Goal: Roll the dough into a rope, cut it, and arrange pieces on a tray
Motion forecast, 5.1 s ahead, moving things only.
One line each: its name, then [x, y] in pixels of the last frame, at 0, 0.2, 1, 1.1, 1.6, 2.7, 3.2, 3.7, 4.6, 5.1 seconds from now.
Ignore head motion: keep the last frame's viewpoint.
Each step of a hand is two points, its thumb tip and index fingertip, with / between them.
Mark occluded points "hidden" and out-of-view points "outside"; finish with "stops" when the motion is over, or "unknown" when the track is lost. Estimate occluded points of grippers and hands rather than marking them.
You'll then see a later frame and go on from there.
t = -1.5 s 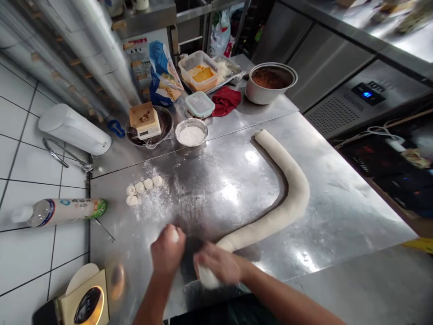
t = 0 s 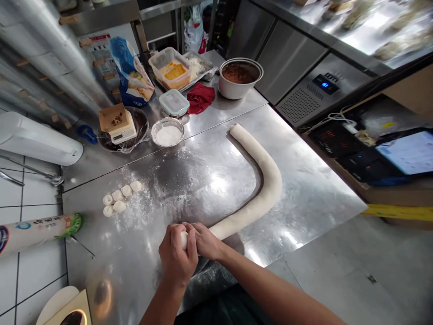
long dough rope: [269, 194] [268, 195] [263, 190] [265, 192] [277, 192] [267, 193] [243, 251] [224, 235] [204, 245] [203, 230]
small dough piece: [183, 239] [181, 242] [130, 202] stops
small dough piece: hidden hidden hidden hidden [192, 230] [140, 198] stops
left hand: [190, 232]/[189, 230] [182, 233]/[183, 238] [151, 221]/[142, 208] [191, 249]/[181, 221] [198, 227]/[197, 216] [154, 210]/[146, 201] unknown
right hand: [182, 233]/[184, 242] [182, 242]/[187, 251] [191, 216]/[184, 228] [190, 213]/[181, 220] [190, 227]/[190, 227] [218, 250]/[208, 228] [251, 262]/[240, 247] unknown

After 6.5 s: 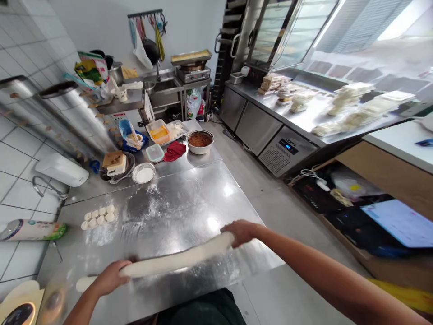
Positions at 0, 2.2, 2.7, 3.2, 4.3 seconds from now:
long dough rope: [177, 261] [163, 243] [185, 259] [181, 252] [164, 234]
right hand: [234, 247]/[225, 234] [177, 233]/[174, 223] [225, 250]/[224, 246] [224, 240]/[223, 232] [171, 236]/[170, 218]

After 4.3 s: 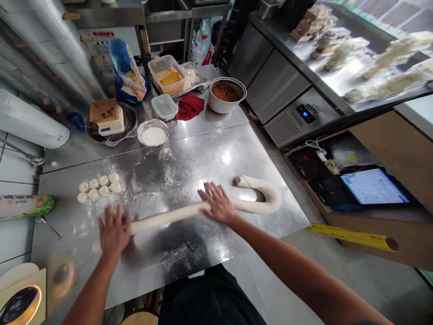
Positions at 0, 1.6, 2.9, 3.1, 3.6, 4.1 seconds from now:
long dough rope: [196, 209] [202, 235] [197, 236] [200, 235] [194, 236] [194, 235]
left hand: [131, 222]/[121, 208] [131, 279]/[130, 258] [90, 270]/[94, 264] [82, 276]/[91, 265] [109, 279]/[106, 258] [116, 267]/[113, 249]
right hand: [202, 210]/[201, 190] [231, 251]/[229, 230] [241, 236]/[235, 229] [250, 235]/[244, 230] [226, 245]/[218, 225] [174, 252]/[170, 231]

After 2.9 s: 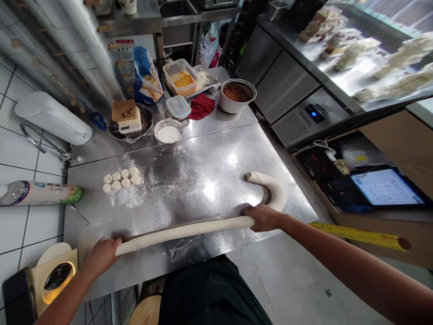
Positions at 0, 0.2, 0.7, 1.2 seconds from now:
left hand: [117, 253]/[120, 248] [111, 257]/[117, 249] [135, 260]/[131, 242] [141, 250]/[139, 233]
right hand: [255, 227]/[248, 220] [263, 226]/[257, 221] [241, 233]/[234, 215] [193, 238]/[189, 220]

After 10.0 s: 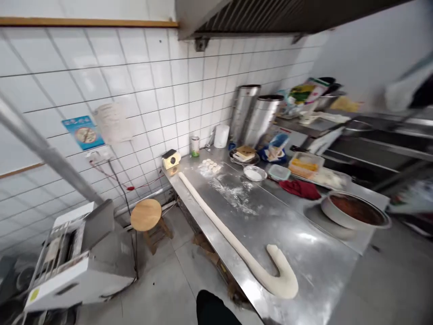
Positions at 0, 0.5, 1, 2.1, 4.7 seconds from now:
long dough rope: [233, 242] [229, 214] [230, 200] [228, 212] [218, 203]
cleaver with wooden handle: hidden hidden [219, 188] [239, 197] [239, 197]

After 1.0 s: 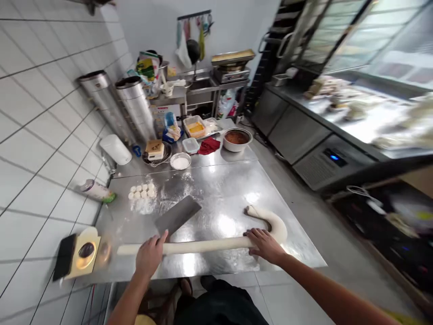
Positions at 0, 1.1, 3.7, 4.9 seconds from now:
long dough rope: [216, 245] [216, 243] [198, 245] [204, 236]
cleaver with wooden handle: [176, 218] [192, 199] stops
left hand: [158, 248]/[166, 234] [131, 258]/[134, 254] [121, 257]/[123, 251] [172, 213]/[176, 201]
right hand: [250, 252]/[244, 237] [277, 250]/[277, 245] [230, 257]/[228, 239] [174, 253]/[171, 243]

